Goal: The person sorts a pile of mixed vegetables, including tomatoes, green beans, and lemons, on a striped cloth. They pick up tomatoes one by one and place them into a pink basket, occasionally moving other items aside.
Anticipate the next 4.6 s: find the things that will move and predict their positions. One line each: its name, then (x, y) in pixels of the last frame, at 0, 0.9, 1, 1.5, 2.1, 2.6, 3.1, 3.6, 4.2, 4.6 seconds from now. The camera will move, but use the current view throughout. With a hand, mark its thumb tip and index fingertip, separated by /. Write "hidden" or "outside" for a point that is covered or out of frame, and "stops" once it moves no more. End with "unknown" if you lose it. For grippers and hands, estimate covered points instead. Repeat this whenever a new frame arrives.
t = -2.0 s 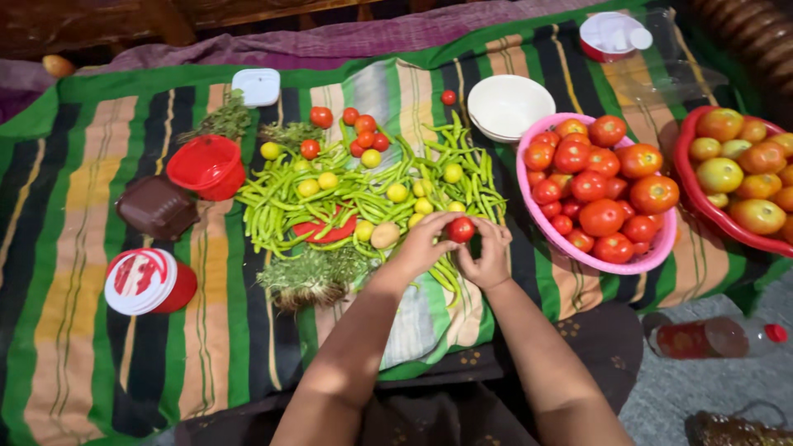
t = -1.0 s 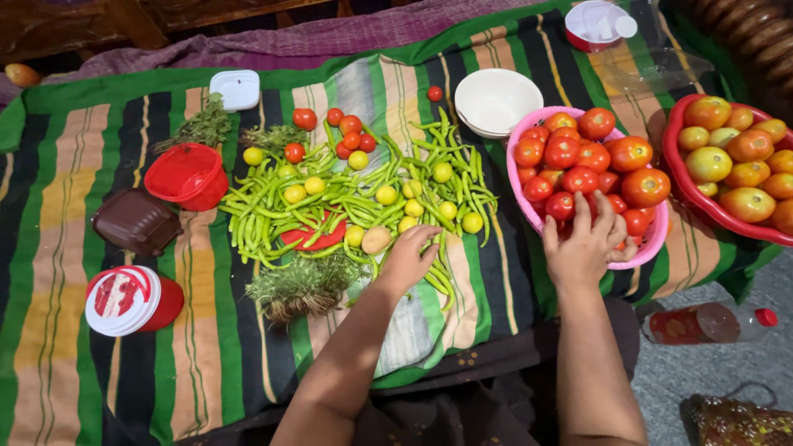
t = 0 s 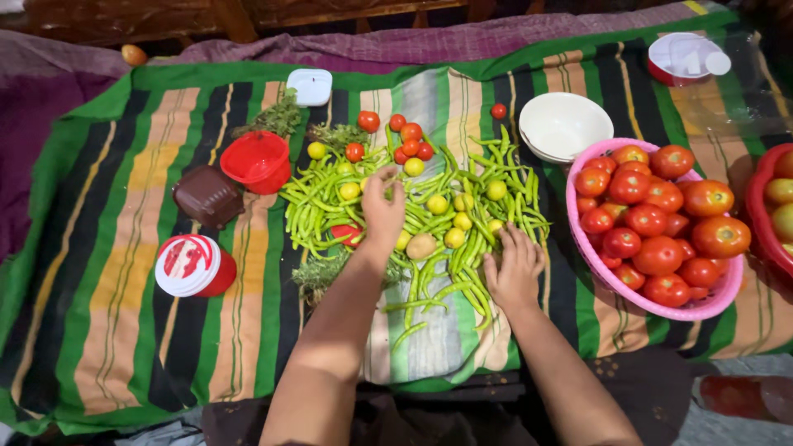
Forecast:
orange-red tomato: (411, 133) (418, 138) (419, 136) (472, 206) (485, 251) (525, 247) (708, 226) (687, 225) stops
left hand: (399, 182)/(394, 169) (428, 143)/(408, 136) (430, 148)/(406, 132) (479, 223)/(469, 193) (487, 266)/(482, 237) (473, 251)/(475, 241) (474, 252)/(476, 248) (472, 253)/(475, 249) (449, 226)/(447, 216) (433, 172)/(432, 152)
right hand: (486, 257)/(502, 231) (487, 267)/(494, 246) (488, 266)/(494, 246) (488, 264)/(498, 245) (481, 267)/(499, 243) (514, 260)/(539, 240) (687, 245)/(728, 231) (688, 243)/(718, 224) (486, 262)/(499, 233) (490, 262)/(498, 235)

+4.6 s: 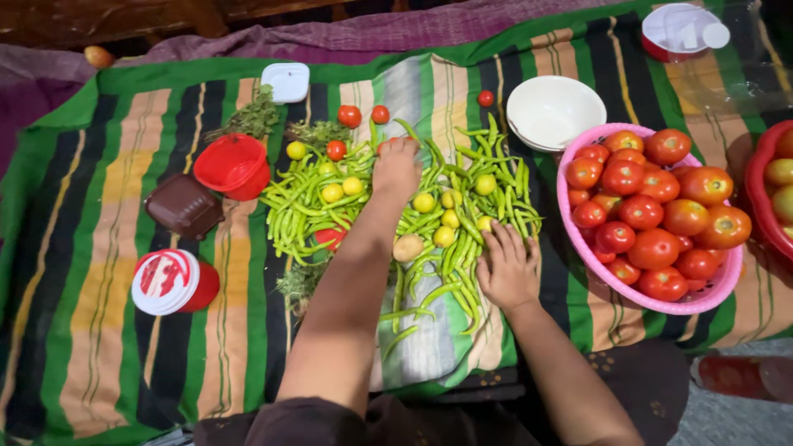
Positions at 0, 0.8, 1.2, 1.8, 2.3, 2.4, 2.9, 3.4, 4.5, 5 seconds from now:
small red tomato: (423, 154) (444, 172) (477, 253) (486, 257) (591, 244) (635, 245) (701, 253) (689, 248) stops
left hand: (418, 166)/(416, 145) (451, 184)/(444, 156) (487, 265)/(479, 235) (485, 267)/(486, 238) (474, 257)/(479, 228) (474, 257)/(478, 229) (473, 257)/(477, 228) (472, 255)/(476, 227) (390, 169)/(380, 147) (383, 164)/(380, 138)
right hand: (480, 260)/(487, 232) (482, 260)/(485, 231) (482, 262)/(501, 238) (482, 263)/(498, 246) (579, 244)/(614, 237) (617, 245)/(666, 242) (683, 265)/(736, 257) (688, 272)/(738, 258) (482, 255)/(496, 224) (484, 257)/(496, 222)

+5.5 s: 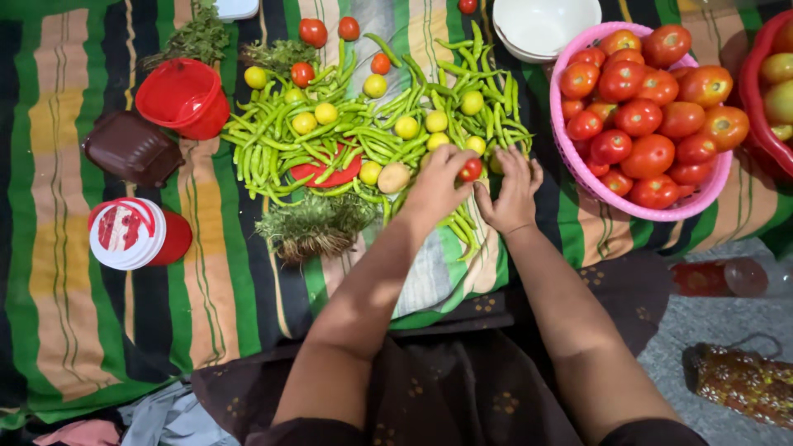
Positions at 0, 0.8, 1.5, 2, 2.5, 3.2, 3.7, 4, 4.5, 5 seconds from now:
small dark red tomato: (470, 168) (533, 147) (664, 49) (670, 53) stops
oval red tomato: (312, 32) (312, 32) (312, 32) (312, 32) (312, 32) (312, 32) (321, 45) (337, 71) (451, 151) (519, 166)
left hand: (470, 187)/(474, 157) (471, 188)/(473, 160) (470, 188)/(472, 165) (448, 177)/(451, 158) (255, 177)/(234, 162) (259, 188)/(246, 172) (258, 188)/(244, 172) (254, 185)/(242, 171) (345, 159)/(329, 134) (496, 179)/(498, 148)
right hand: (478, 186)/(499, 153) (516, 159)/(542, 136) (659, 65)/(658, 34) (532, 64)/(529, 35) (376, 106)/(371, 91) (328, 49)/(344, 25) (323, 54)/(338, 35) (341, 89)/(354, 53) (443, 173)/(459, 128) (507, 186)/(523, 140)

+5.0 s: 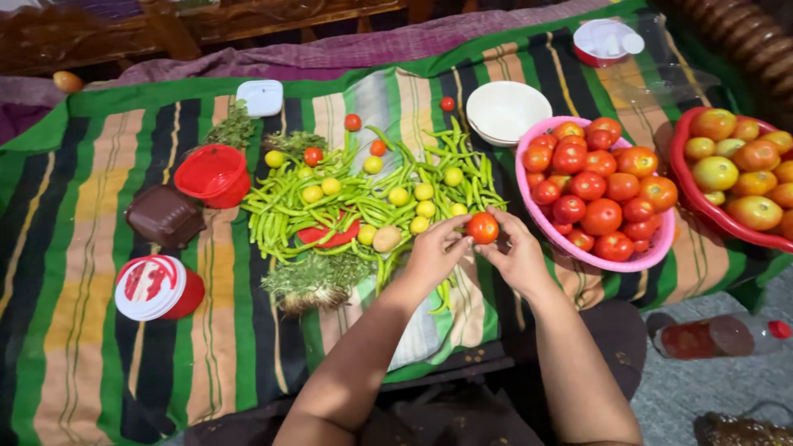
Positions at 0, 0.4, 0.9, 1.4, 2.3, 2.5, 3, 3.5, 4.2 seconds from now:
oval red tomato: (482, 228) (553, 178) (566, 122) (550, 124) stops
left hand: (469, 242)/(468, 216) (442, 253)/(443, 229) (434, 257)/(440, 233) (433, 257)/(440, 233) (436, 256)/(441, 233) (436, 255)/(441, 233) (437, 255)/(442, 234) (366, 175)/(357, 162) (322, 161)/(308, 154)
right hand: (479, 248)/(489, 209) (540, 197)/(564, 165) (557, 140)/(565, 107) (566, 133)/(552, 108) (461, 235)/(464, 217) stops

